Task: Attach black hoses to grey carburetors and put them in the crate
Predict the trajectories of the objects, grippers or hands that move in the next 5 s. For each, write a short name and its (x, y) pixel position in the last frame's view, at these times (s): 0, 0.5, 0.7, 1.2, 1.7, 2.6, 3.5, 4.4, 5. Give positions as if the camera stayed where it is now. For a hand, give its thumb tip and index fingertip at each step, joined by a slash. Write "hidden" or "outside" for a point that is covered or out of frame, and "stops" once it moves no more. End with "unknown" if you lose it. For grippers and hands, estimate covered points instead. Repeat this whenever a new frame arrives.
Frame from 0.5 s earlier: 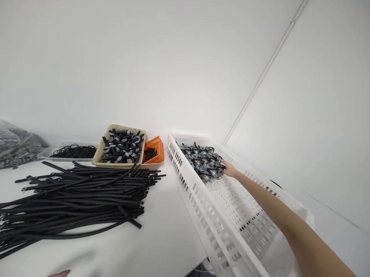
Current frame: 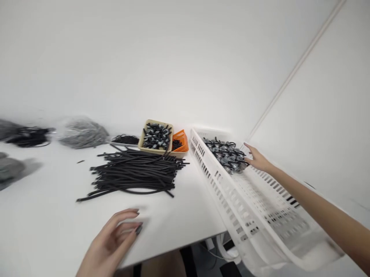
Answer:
grey carburetor: (8, 170) (8, 170) (8, 170) (8, 170) (8, 170) (108, 214) (165, 204) (159, 210) (159, 210)
small metal cap with black stem: hidden hidden hidden (158, 140) (179, 203) (183, 201) (176, 192) (174, 201) (176, 200)
left hand: (136, 233)/(136, 220) (137, 230)/(137, 221) (139, 231)/(139, 223) (141, 240)/(142, 228) (22, 204)/(27, 196) (104, 224)/(89, 239) (159, 221)/(159, 198) (161, 231)/(157, 211) (160, 232)/(156, 210)
right hand: (243, 158)/(243, 144) (171, 157)/(164, 156) (151, 144)/(144, 144) (157, 143)/(156, 139) (183, 204)/(183, 198) (187, 202)/(185, 196) (177, 197)/(177, 188) (172, 204)/(174, 200) (173, 203)/(176, 200)

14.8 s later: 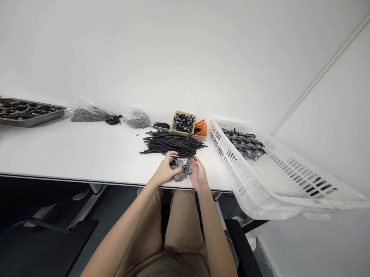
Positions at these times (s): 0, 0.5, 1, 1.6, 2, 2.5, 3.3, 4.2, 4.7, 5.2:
grey carburetor: (181, 168) (162, 155) (165, 157) stops
black rubber hose: hidden hidden (185, 140) (216, 137) (193, 159) (195, 159) (187, 160) (201, 161) (200, 162) (198, 165)
left hand: (182, 168)/(178, 155) (155, 148)/(156, 150) (155, 148)/(161, 150) (156, 148)/(160, 151) (161, 148)/(158, 149) (161, 150)/(160, 150) (162, 150)/(161, 150) (165, 151)/(161, 148) stops
right hand: (194, 160)/(192, 155) (191, 149)/(189, 145) (184, 141)/(181, 139) (209, 137)/(209, 134) (198, 159)/(198, 159) (199, 160)/(199, 160) (175, 162)/(177, 160) (184, 157)/(186, 159) (175, 162)/(177, 162) (174, 162)/(176, 162)

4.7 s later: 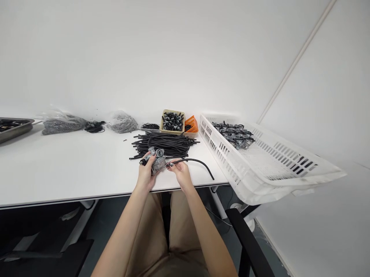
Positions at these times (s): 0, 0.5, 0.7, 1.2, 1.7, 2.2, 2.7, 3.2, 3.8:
black rubber hose: (194, 160) (192, 162) (191, 163) (188, 172) (192, 181) (195, 176) (188, 180) (193, 179) (195, 180)
right hand: (169, 163)/(170, 163) (168, 164)/(169, 163) (167, 164)/(170, 164) (166, 164)/(169, 166) (166, 164)/(169, 165) (170, 162)/(171, 172) (170, 162)/(169, 173) (165, 171)/(165, 172) (275, 207)/(273, 205)

